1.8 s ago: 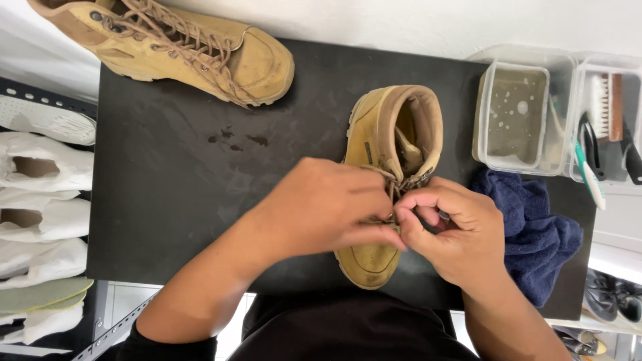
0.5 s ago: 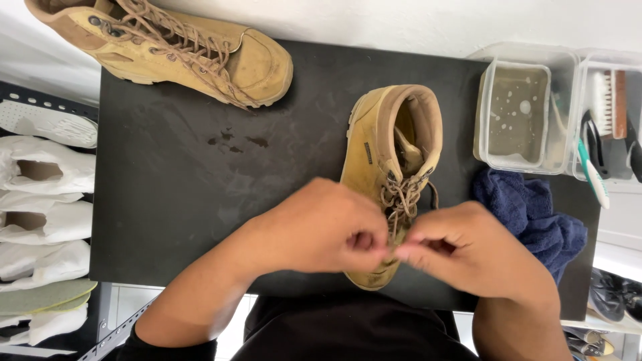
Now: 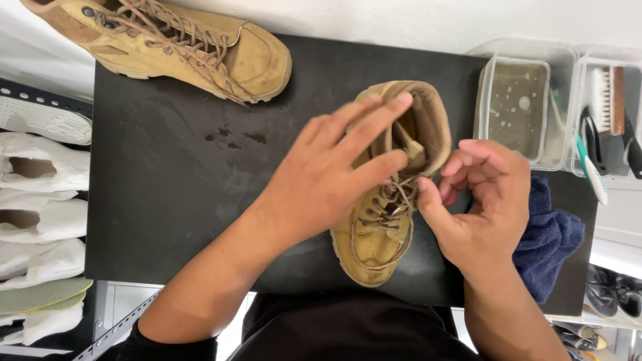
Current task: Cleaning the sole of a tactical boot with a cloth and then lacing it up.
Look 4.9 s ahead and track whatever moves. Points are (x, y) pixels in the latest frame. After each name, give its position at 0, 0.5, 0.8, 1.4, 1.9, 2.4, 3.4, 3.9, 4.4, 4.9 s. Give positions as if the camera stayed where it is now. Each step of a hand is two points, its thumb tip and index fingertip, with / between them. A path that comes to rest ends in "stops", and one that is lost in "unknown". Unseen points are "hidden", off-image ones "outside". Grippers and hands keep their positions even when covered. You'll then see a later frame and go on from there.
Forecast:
brown shoelace: (391, 209) (397, 203) (395, 204) (400, 209) (402, 209) (404, 205) (396, 195) (389, 197) (392, 201) (393, 203)
left hand: (380, 166)/(396, 156) (379, 157)/(386, 163) (376, 148)/(379, 159) (376, 151)/(382, 159) (376, 154)/(382, 160) (383, 156)/(390, 161) (375, 154)/(383, 161) (375, 152)/(382, 162) (373, 150)/(379, 161) (382, 156)/(389, 164)
right hand: (422, 178)/(465, 151) (430, 182)/(413, 186) (405, 219)/(411, 214) (420, 269)/(397, 258) (447, 272)/(453, 290) (523, 328)/(518, 320) (397, 189)/(419, 175) (390, 189)/(402, 175) (392, 209)/(414, 217) (398, 229)/(398, 221)

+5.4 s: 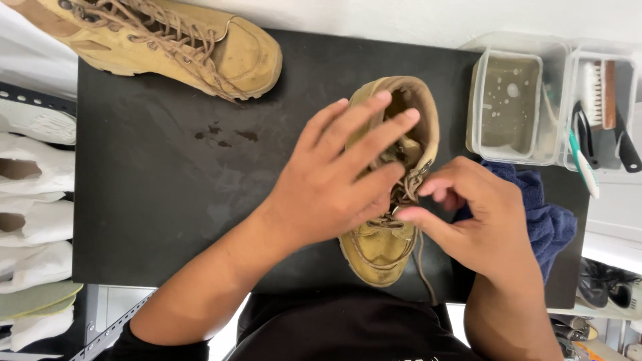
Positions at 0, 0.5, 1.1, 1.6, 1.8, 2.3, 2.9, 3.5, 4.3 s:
brown shoelace: (403, 201) (406, 208) (390, 203) (388, 202) (389, 202) stops
left hand: (392, 164)/(390, 171) (419, 213)/(389, 189) (370, 180)/(392, 164) (365, 175)/(388, 163) stops
right hand: (397, 214)/(425, 200) (418, 249)/(408, 249) (417, 189)/(424, 187) (411, 184)/(428, 190) (415, 193)/(428, 208) (417, 202)/(424, 212) (440, 217)/(437, 243) (428, 258)/(449, 263) (421, 180)/(436, 179)

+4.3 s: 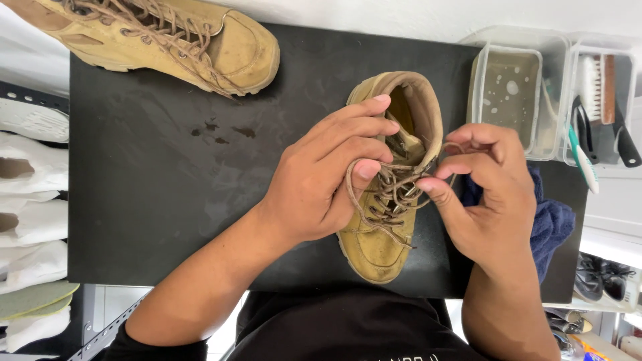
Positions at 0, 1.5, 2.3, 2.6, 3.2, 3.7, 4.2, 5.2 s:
brown shoelace: (393, 196) (394, 198) (387, 198) (401, 197) (406, 196) (403, 196) (400, 197) (396, 192)
left hand: (369, 167)/(388, 158) (398, 211)/(373, 167) (405, 186)/(380, 162) (407, 190)/(375, 166) (408, 199)/(376, 165) (405, 200)/(376, 165) (394, 169)/(376, 163) (362, 125)/(384, 143)
right hand: (422, 176)/(437, 175) (444, 164)/(411, 180) (400, 203)/(400, 208) (429, 174)/(446, 171) (522, 180)/(515, 179) (477, 194)/(474, 208) (443, 223)/(430, 213) (388, 219)/(397, 217)

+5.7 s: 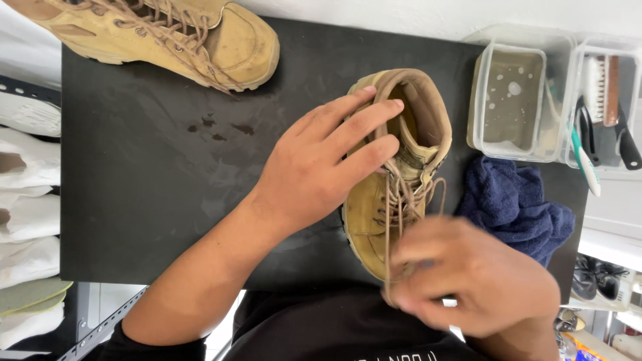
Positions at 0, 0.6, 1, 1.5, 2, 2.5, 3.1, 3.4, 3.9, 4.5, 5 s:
tan tactical boot: (395, 174) (395, 176) (397, 175) (397, 175) (396, 166) (393, 141) (388, 156) (383, 155) stops
brown shoelace: (399, 204) (407, 206) (410, 215) (406, 202) (397, 199) (395, 172) (388, 184) (386, 181) (379, 188) (396, 187) (390, 192)
left hand: (370, 130)/(386, 145) (372, 133)/(386, 147) (402, 165)/(443, 164) (393, 225)/(385, 199) (399, 196)/(385, 125) (372, 110)/(387, 114) (379, 132)/(376, 149) (379, 130)/(375, 144) (376, 131)/(377, 148) (364, 126)/(376, 149) (362, 123)/(376, 148)
right hand: (398, 303)/(401, 308) (499, 357)/(446, 359) (541, 354)/outside (429, 186)/(435, 186) (403, 199)/(427, 154) (435, 163)/(442, 167) (385, 179)/(394, 164) (394, 201)/(394, 197) (389, 187)/(396, 189) (524, 277)/(488, 291) (444, 290)/(446, 338)

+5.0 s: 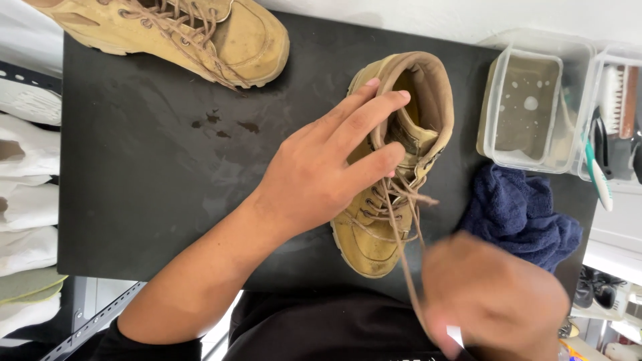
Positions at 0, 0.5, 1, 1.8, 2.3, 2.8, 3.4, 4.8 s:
brown shoelace: (397, 203) (400, 199) (392, 198) (403, 201) (410, 201) (399, 194) (396, 192) (405, 193)
left hand: (370, 129)/(384, 155) (370, 130)/(386, 154) (389, 135)/(382, 154) (394, 137)/(376, 155) (406, 177)/(393, 175) (375, 148)/(383, 172) (370, 172)/(373, 183) (341, 154)/(355, 153)
right hand: (451, 310)/(449, 356) (594, 243)/(559, 258) (400, 201)/(424, 193) (472, 266)/(471, 257) (505, 260)/(518, 250) (420, 186)/(427, 178) (415, 177)/(420, 177) (461, 166)/(467, 160)

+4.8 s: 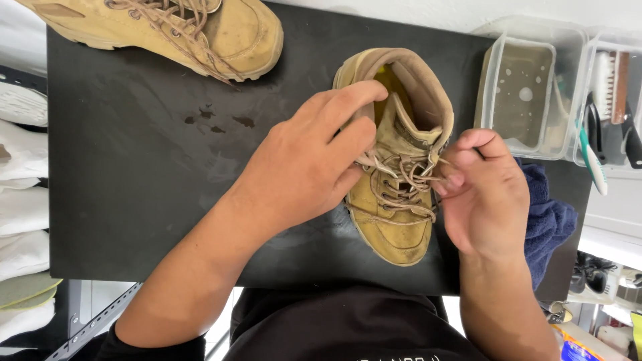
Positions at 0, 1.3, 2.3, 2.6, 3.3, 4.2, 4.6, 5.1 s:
left hand: (338, 145)/(353, 143) (338, 147)/(345, 148) (335, 143)/(345, 143) (337, 149)/(345, 138) (367, 141)/(376, 141) (356, 133)/(342, 166) (405, 153)/(365, 163) (400, 156)/(378, 154)
right hand: (459, 154)/(465, 148) (629, 187)/(616, 174) outside/(578, 197) (444, 159)/(458, 138) (493, 297)/(456, 297) (453, 167)/(439, 160) (424, 171)/(417, 164) (424, 168)/(418, 162)

